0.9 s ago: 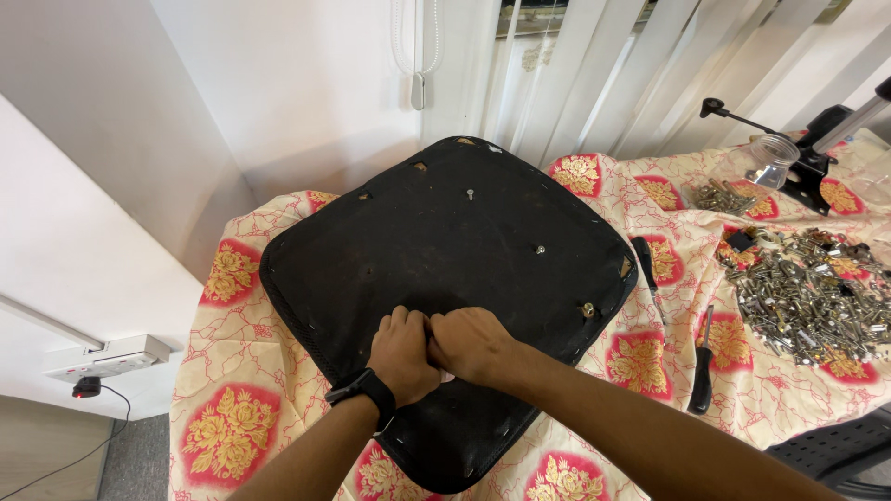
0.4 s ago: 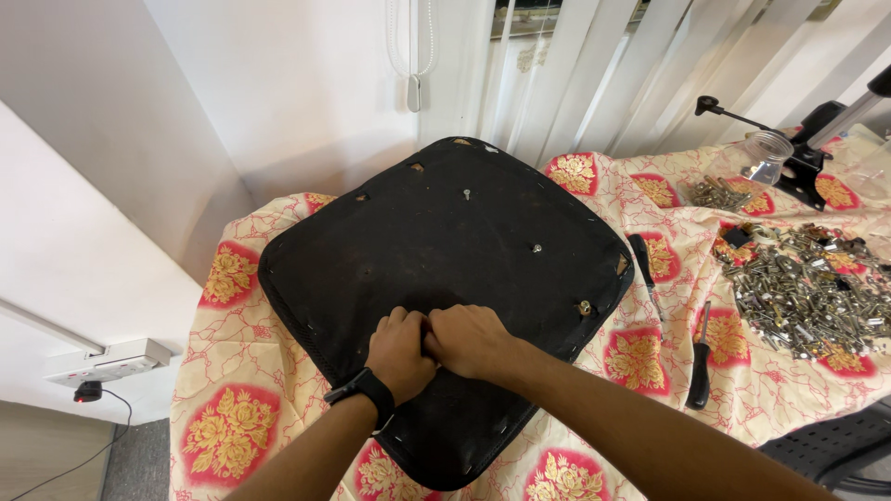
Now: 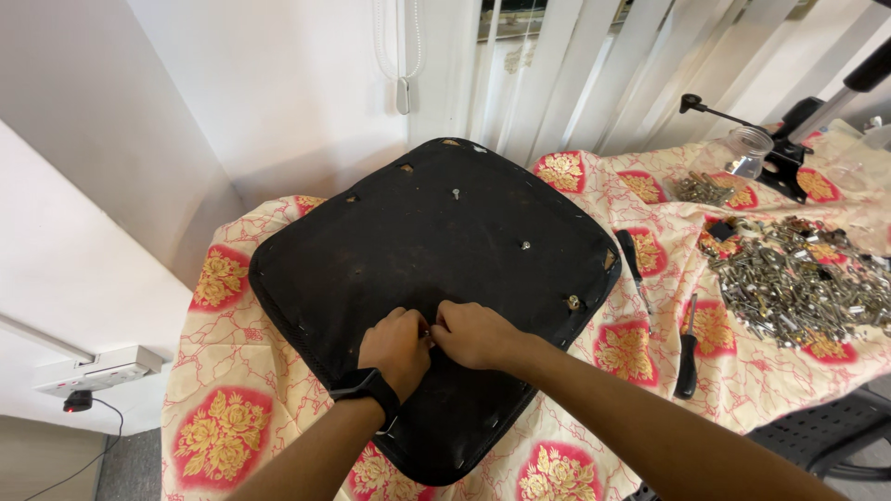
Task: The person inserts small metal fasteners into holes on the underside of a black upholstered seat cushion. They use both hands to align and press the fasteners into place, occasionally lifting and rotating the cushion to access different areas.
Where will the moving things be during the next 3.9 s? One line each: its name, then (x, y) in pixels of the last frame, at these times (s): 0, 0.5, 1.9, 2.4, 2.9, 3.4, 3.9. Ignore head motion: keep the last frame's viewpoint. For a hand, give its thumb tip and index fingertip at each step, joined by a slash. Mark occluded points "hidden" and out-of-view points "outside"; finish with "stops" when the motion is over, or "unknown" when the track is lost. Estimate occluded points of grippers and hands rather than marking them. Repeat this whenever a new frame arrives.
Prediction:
left hand: (429, 339)/(422, 334) (422, 351)/(418, 331) (403, 334)/(394, 320) (351, 289)/(344, 285) (327, 245)/(307, 227) (350, 241)/(342, 234) (314, 254)/(311, 276)
right hand: (435, 328)/(444, 328) (501, 338)/(503, 340) (593, 309)/(596, 312) (585, 278)/(595, 300) (584, 339)/(570, 338) (612, 345)/(592, 344) (627, 261)/(608, 267)

